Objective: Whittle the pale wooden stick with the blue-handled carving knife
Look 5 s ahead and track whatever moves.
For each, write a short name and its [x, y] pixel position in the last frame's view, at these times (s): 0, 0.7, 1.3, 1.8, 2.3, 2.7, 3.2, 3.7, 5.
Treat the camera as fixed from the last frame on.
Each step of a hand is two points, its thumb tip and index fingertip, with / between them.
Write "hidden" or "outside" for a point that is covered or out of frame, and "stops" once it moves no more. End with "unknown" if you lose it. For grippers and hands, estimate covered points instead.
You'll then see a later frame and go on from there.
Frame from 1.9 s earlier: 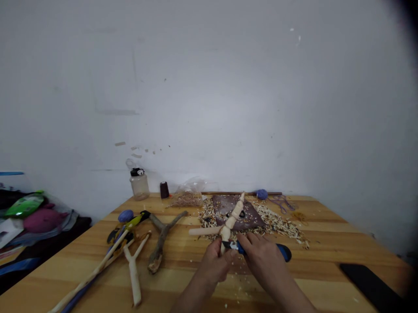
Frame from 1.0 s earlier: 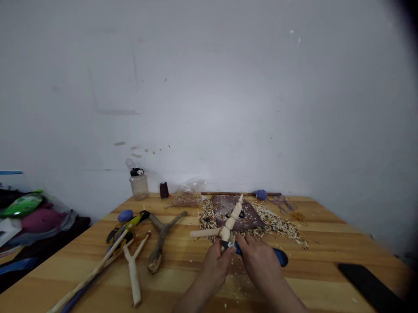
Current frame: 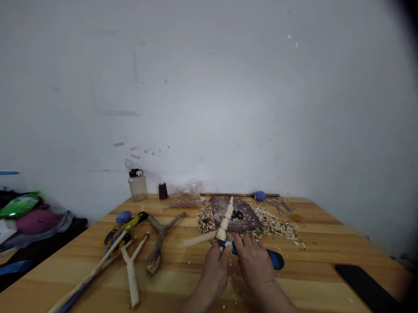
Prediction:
right hand: [242, 246]/[237, 240] [234, 255]/[231, 257] [245, 252]/[237, 247] [246, 250]/[237, 245] [246, 252]/[237, 245] [245, 251]/[237, 245] [246, 252]/[238, 245] [246, 252]/[237, 246] [236, 255]/[232, 257]

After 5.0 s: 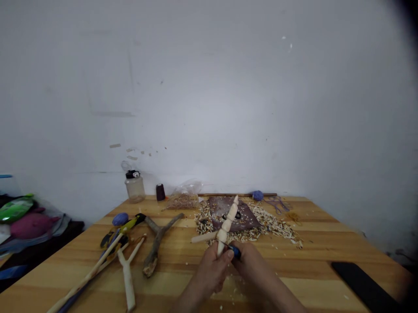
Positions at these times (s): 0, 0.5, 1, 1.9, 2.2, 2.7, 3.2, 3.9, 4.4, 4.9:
left hand: [232, 249]/[230, 251] [231, 249]/[228, 255] [225, 253]/[224, 255] [230, 252]/[227, 256] [230, 252]/[228, 249] [235, 252]/[230, 246] [230, 248]/[227, 244] [227, 242]/[224, 254] [235, 257]/[228, 257] [235, 255]/[227, 254]
right hand: [233, 255]/[230, 258] [226, 259]/[225, 265] [241, 255]/[234, 251] [243, 248]/[237, 246] [243, 249]/[237, 246] [241, 250]/[235, 246] [240, 249]/[235, 246] [237, 244]/[232, 239] [234, 260]/[229, 261] [241, 254]/[236, 251]

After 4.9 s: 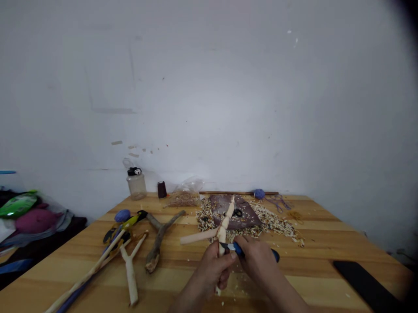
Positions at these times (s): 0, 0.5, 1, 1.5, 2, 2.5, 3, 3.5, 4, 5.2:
pale carved forked stick: [222, 231] [223, 232] [222, 234] [222, 233] [223, 233] [224, 234] [226, 235] [224, 236] [221, 248] [221, 247]
blue-handled carving knife: [240, 250] [239, 249] [238, 251] [236, 249] [238, 253] [242, 245] [243, 245] [246, 241] [239, 252] [231, 259]
left hand: [237, 253]/[229, 251] [234, 249]/[229, 252] [236, 248]/[230, 253] [235, 246]/[231, 253] [234, 248]/[229, 254] [236, 258]/[234, 247] [235, 260]/[235, 247] [222, 248]/[222, 252] [211, 260]/[211, 256] [205, 260]/[208, 258]
right hand: [242, 251]/[237, 249] [245, 250]/[238, 247] [243, 251]/[236, 248] [242, 249]/[235, 246] [231, 257]/[230, 260] [229, 246]/[230, 249] [231, 247]/[230, 248] [239, 240]/[237, 242] [239, 256]/[231, 246] [232, 264]/[225, 254]

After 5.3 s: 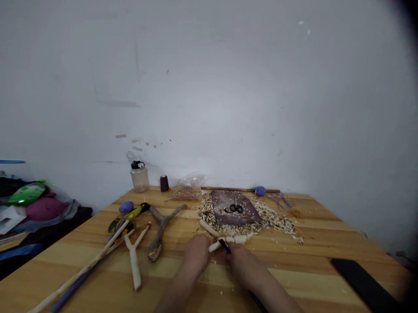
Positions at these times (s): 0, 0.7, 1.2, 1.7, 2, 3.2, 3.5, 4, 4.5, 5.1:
pale carved forked stick: [221, 240] [219, 238] [217, 238] [217, 224] [216, 222] [220, 229] [218, 227] [220, 222] [225, 222] [228, 224]
blue-handled carving knife: [229, 251] [225, 247] [238, 255] [241, 238] [234, 235] [229, 238] [228, 238] [241, 233] [242, 232] [245, 233]
left hand: [207, 250]/[209, 250] [212, 244]/[214, 243] [206, 246]/[209, 245] [206, 240]/[208, 238] [211, 232]/[212, 238] [213, 241]/[213, 242] [212, 240]/[211, 240] [213, 236]/[213, 231] [217, 237]/[217, 234] [222, 240]/[222, 237]
right hand: [231, 257]/[224, 248] [223, 255]/[219, 247] [225, 249]/[222, 249] [233, 235]/[229, 227] [231, 236]/[225, 227] unknown

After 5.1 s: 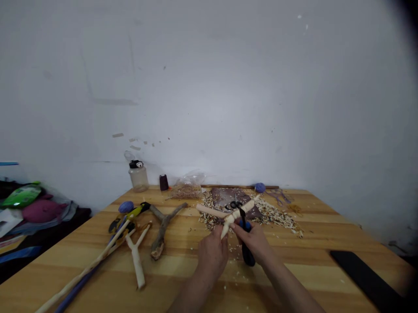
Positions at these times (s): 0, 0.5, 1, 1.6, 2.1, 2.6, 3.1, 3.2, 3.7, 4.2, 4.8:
blue-handled carving knife: [246, 229] [244, 229] [237, 230] [237, 232] [237, 233] [236, 233] [235, 233] [234, 233] [234, 232] [234, 233] [240, 230]
left hand: [223, 236]/[223, 234] [225, 233]/[226, 235] [226, 231]/[225, 229] [230, 236]/[227, 228] [231, 235]/[228, 226] [230, 234]/[227, 228] [226, 232]/[224, 230] [225, 231]/[223, 231] [224, 231]/[220, 235] [225, 228]/[228, 231] [221, 240]/[224, 241]
right hand: [233, 225]/[237, 234] [235, 231]/[233, 232] [231, 232]/[226, 227] [241, 233]/[236, 228] [241, 232]/[236, 228] [240, 232]/[235, 227] [239, 232]/[234, 228] [239, 231]/[234, 226] [239, 229]/[235, 223] [231, 235]/[229, 238] [236, 231]/[236, 236]

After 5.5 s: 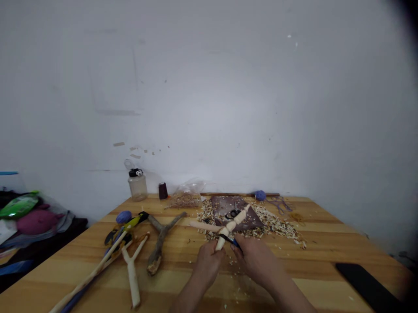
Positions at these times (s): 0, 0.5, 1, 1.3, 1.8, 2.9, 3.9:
blue-handled carving knife: [237, 246] [231, 247] [243, 240] [241, 240] [242, 241] [239, 244] [239, 244]
left hand: [219, 251]/[221, 255] [216, 249]/[217, 251] [219, 247]/[221, 251] [221, 249]/[224, 245] [222, 248]/[226, 251] stops
right hand: [236, 246]/[235, 247] [229, 246]/[227, 245] [230, 239]/[235, 245] [228, 239]/[233, 246] [230, 241]/[231, 246] [241, 244]/[235, 240] [241, 244]/[235, 240]

